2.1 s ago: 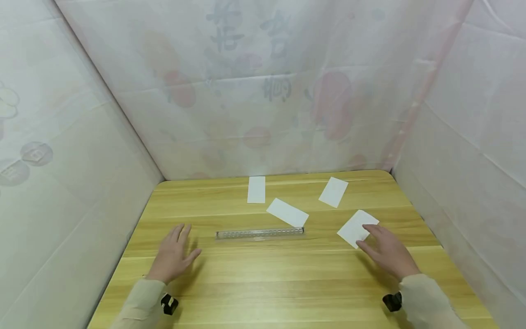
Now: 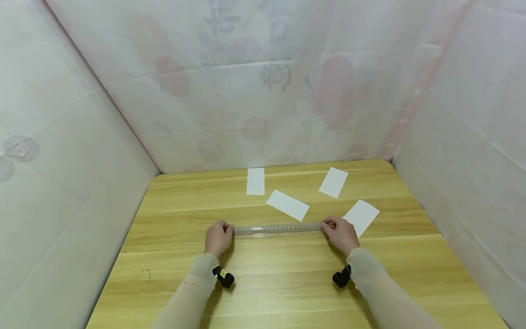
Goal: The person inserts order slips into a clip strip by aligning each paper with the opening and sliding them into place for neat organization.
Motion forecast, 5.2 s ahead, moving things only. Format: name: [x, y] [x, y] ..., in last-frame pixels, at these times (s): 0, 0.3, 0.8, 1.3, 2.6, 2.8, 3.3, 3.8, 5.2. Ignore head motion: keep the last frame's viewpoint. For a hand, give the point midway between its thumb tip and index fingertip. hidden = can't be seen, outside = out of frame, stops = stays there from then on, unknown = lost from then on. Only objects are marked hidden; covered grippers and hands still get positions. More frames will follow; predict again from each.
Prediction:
left hand: [239, 230] [240, 230] [240, 229] [241, 229] [242, 227] [247, 227] [250, 231] stops
right hand: [330, 225] [330, 225] [332, 224] [332, 225] [379, 216] [378, 214] [373, 217] [369, 216] [375, 219]

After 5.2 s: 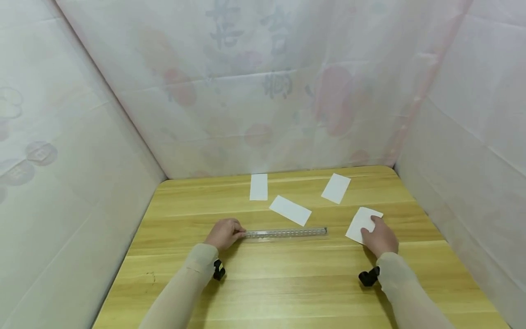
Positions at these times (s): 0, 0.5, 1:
white paper order slip: [363, 226] [365, 221] [336, 210]
right hand: [377, 224] [377, 216] [351, 207]

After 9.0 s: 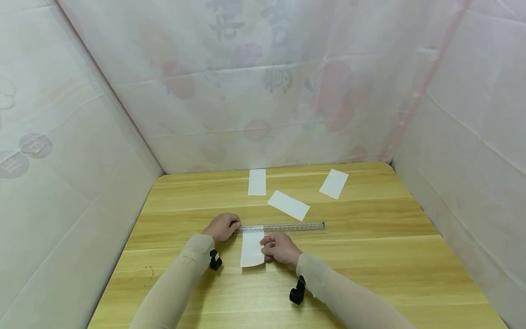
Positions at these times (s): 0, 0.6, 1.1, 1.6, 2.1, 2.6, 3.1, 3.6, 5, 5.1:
white paper order slip: [252, 248] [253, 247] [252, 245] [253, 246] [254, 247] [254, 243] [254, 242] [258, 242] [264, 240] [265, 240]
right hand: [268, 249] [269, 247] [267, 249] [267, 248] [269, 248] [271, 248] [269, 247] [272, 247] [279, 245] [280, 246]

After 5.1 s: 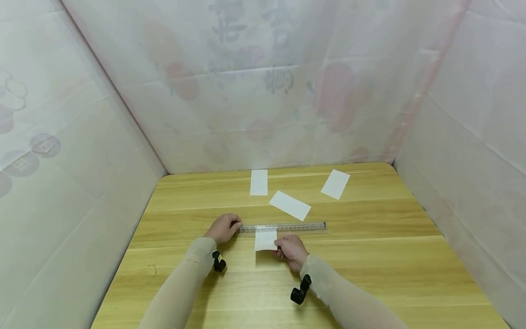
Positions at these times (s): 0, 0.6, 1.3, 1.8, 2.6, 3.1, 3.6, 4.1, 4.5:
white paper order slip: [266, 239] [270, 239] [270, 244] [270, 241] [273, 238] [280, 237] [280, 238] [283, 244] [282, 246]
left hand: [249, 227] [249, 227] [249, 228] [248, 228] [248, 227] [249, 227] [279, 223] [284, 226] [284, 227]
right hand: [281, 245] [284, 246] [288, 246] [285, 247] [287, 245] [293, 243] [293, 242] [295, 242] [298, 243]

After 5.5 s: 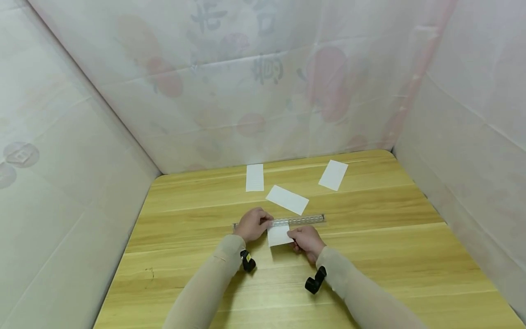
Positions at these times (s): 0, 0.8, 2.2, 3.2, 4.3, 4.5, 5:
white paper order slip: [279, 234] [286, 233] [297, 232] [306, 231] [313, 229] stops
right hand: [295, 238] [302, 238] [313, 236] [323, 236] [331, 234] stops

